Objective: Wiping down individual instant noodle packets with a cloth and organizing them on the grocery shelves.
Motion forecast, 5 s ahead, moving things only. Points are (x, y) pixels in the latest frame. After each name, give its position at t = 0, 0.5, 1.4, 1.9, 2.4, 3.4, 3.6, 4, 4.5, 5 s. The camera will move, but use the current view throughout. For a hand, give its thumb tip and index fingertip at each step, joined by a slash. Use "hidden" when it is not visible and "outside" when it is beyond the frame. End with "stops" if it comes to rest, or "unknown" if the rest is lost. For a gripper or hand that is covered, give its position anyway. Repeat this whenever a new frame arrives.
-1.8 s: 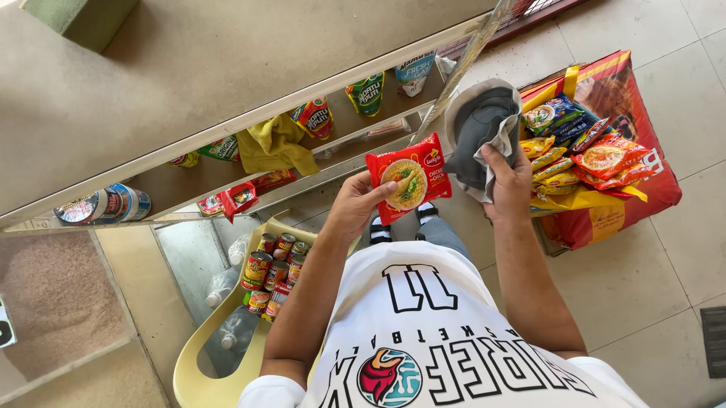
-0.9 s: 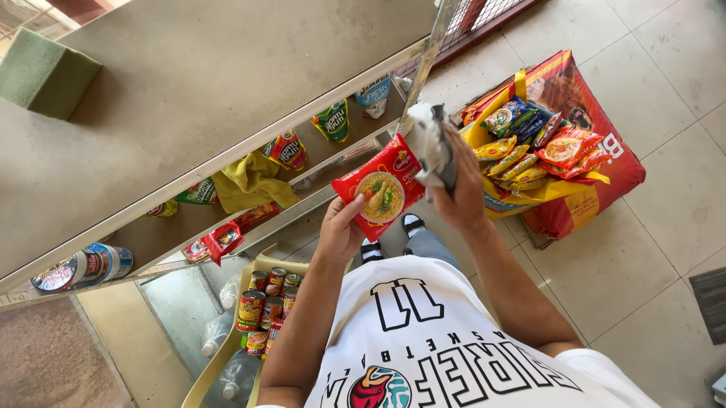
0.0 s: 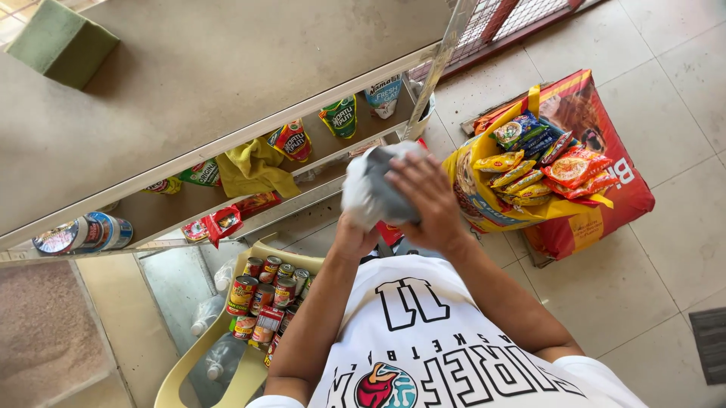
red chicken noodle packet: (391, 232) (470, 151) (494, 192) (481, 192) (490, 193) (469, 188) (458, 228) (458, 195) (473, 186) (477, 186)
gray and white cloth: (381, 185) (425, 181) (535, 141) (540, 136) (536, 140) (534, 135) (474, 167) (506, 148) (545, 145) (526, 141)
left hand: (376, 211)/(384, 196) (418, 206)/(426, 187) (480, 200)/(489, 185) (462, 205)/(472, 190) (472, 208)/(479, 198) (445, 206)/(454, 194) (450, 209)/(459, 198) (445, 204)/(453, 189) (454, 199)/(464, 184) (462, 199)/(471, 181)
right hand: (384, 220)/(385, 174) (430, 216)/(427, 170) (532, 163)/(541, 129) (536, 157)/(548, 123) (532, 159)/(539, 128) (523, 152)/(537, 129) (466, 194)/(477, 154) (502, 171)/(515, 135) (542, 173)/(552, 132) (525, 160)/(533, 129)

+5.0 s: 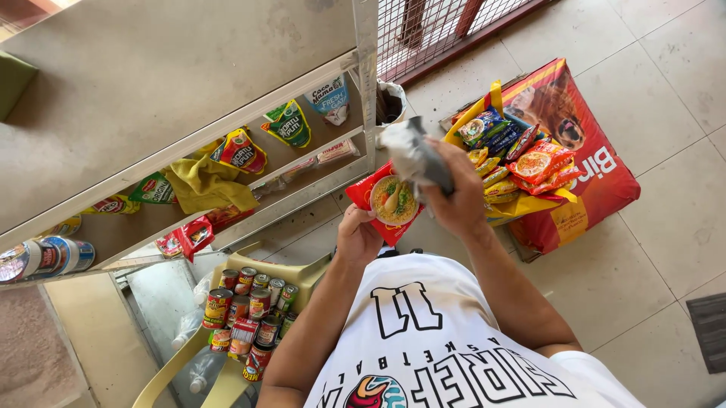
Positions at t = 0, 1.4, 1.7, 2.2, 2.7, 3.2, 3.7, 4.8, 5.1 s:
red chicken noodle packet: (388, 201) (391, 207) (398, 196) (399, 193) (405, 198) (405, 197) (409, 196) (410, 199) (408, 241)
gray and white cloth: (417, 155) (408, 151) (428, 149) (438, 138) (452, 136) (453, 151) (452, 145) (444, 150) (405, 193)
left hand: (374, 214)/(381, 196) (377, 225)/(382, 208) (380, 214)/(387, 197) (381, 217)/(385, 204) (383, 225)/(390, 212) (383, 220)/(390, 206) (387, 215)/(393, 206) (390, 215)/(397, 203) (388, 212)/(398, 201)
right hand: (418, 175)/(425, 143) (412, 169)/(418, 142) (429, 162)/(435, 131) (437, 153)/(443, 127) (448, 147)/(458, 126) (451, 169)/(456, 136) (451, 161)/(457, 125) (441, 167)/(446, 133) (411, 225)/(406, 183)

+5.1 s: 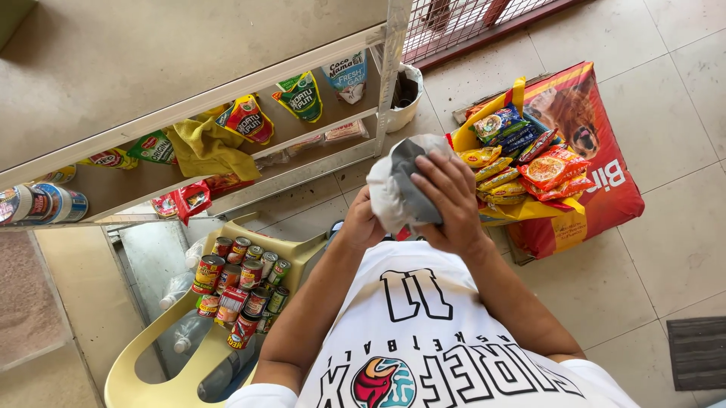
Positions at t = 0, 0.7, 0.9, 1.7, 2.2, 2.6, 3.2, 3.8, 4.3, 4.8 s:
red chicken noodle packet: (403, 233) (371, 175) (384, 169) (384, 154) (384, 177) (347, 187) (297, 148) outside outside outside
gray and white cloth: (406, 184) (405, 171) (465, 146) (396, 202) (458, 155) (393, 156) (277, 194) (411, 292) (446, 275) (478, 260)
left hand: (387, 201)/(398, 192) (364, 191)/(379, 166) (354, 189)/(364, 164) (361, 196)/(374, 179) (351, 196)/(365, 170) (314, 203)/(332, 178) (276, 169)/(285, 161) (126, 12)/outside outside outside
right hand: (408, 217)/(409, 174) (417, 204)/(414, 162) (460, 166)/(473, 135) (416, 223)/(403, 198) (451, 177)/(462, 144) (389, 169)/(393, 140) (284, 229)/(276, 184) (408, 293)/(410, 295) unknown

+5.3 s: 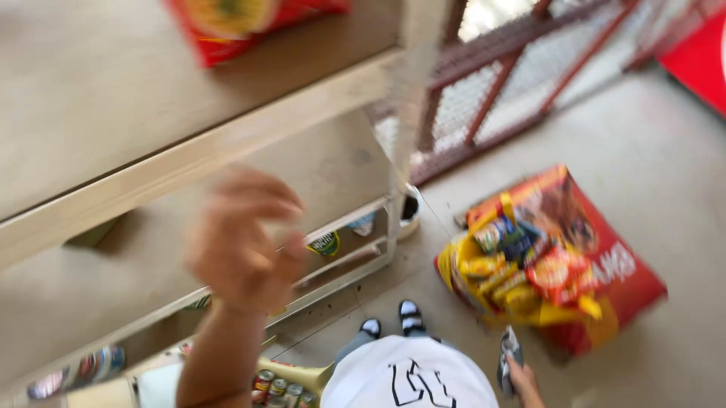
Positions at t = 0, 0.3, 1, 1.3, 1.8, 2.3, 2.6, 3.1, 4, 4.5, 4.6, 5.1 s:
gray and white cloth: (509, 360) (535, 400) outside outside outside outside outside (538, 358) (393, 331) (373, 321) (370, 316) (374, 305)
orange pancit canton packet: (558, 272) (558, 272) (558, 272) (520, 251) (529, 281) (534, 289) (535, 280) (486, 293) (361, 363) (335, 354) (334, 352) (331, 341)
left hand: (303, 222)/(287, 203) (444, 269)/(441, 265) (511, 252)/(495, 241) (526, 275)/(503, 245) (513, 302)/(514, 270) (521, 307)/(518, 270) (526, 287)/(514, 263) (474, 321)/(474, 278) (335, 401)/(328, 330) (308, 379)/(304, 381) (305, 380)/(301, 386) (282, 374)/(282, 387)
right hand: (508, 358)/(509, 370) (535, 401)/outside outside outside outside outside outside (549, 364)/(544, 360) (392, 358)/(392, 346) (366, 345)/(368, 331) (364, 344)/(367, 329) (372, 332)/(374, 317)

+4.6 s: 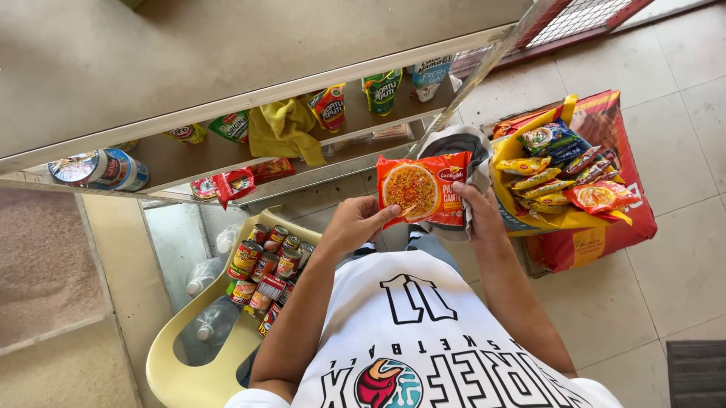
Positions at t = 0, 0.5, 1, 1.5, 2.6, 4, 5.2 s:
gray and white cloth: (463, 159) (464, 151) (448, 163) (471, 160) (415, 177) (428, 178) (413, 198)
orange pancit canton packet: (423, 190) (422, 179) (406, 198) (401, 194) (393, 201) (393, 195) (443, 144)
left hand: (399, 210)/(388, 221) (380, 199)/(378, 214) (361, 175)/(367, 185) (356, 178)/(387, 184) (360, 180)/(391, 183) (353, 175)/(388, 179) (375, 165)/(410, 159)
right hand: (455, 185)/(454, 175) (460, 178)/(458, 167) (443, 193)/(441, 179) (457, 178)/(463, 176) (408, 198)/(418, 163) (419, 196)/(430, 163) (432, 237)/(413, 184)

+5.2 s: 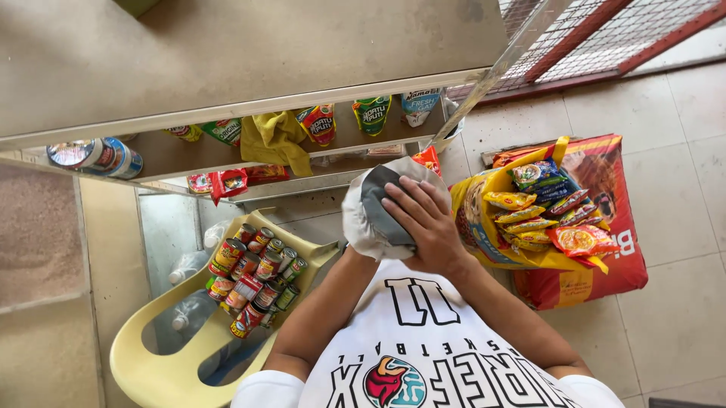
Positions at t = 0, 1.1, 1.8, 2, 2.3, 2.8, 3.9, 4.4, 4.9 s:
gray and white cloth: (383, 209) (437, 229) (440, 242) (454, 202) (389, 258) (345, 256) (307, 233) (373, 189) (365, 197)
orange pancit canton packet: (425, 162) (438, 171) (417, 196) (410, 233) (396, 190) (367, 191) (342, 179) (327, 211) (332, 213)
left hand: (358, 172)/(392, 172) (366, 200)/(419, 189) (365, 220)/(425, 198) (348, 223)/(409, 202) (329, 215)/(387, 197) (302, 201)/(359, 193) (264, 187)/(330, 185) (269, 180)/(324, 184) (282, 177)/(341, 182)
right hand: (395, 250)/(386, 195) (460, 258)/(436, 209) (467, 279)/(437, 229) (463, 234)/(452, 190) (408, 298)/(381, 249) (361, 295)/(344, 244) (324, 288)/(314, 216) (364, 221)/(374, 177) (358, 224)/(361, 185)

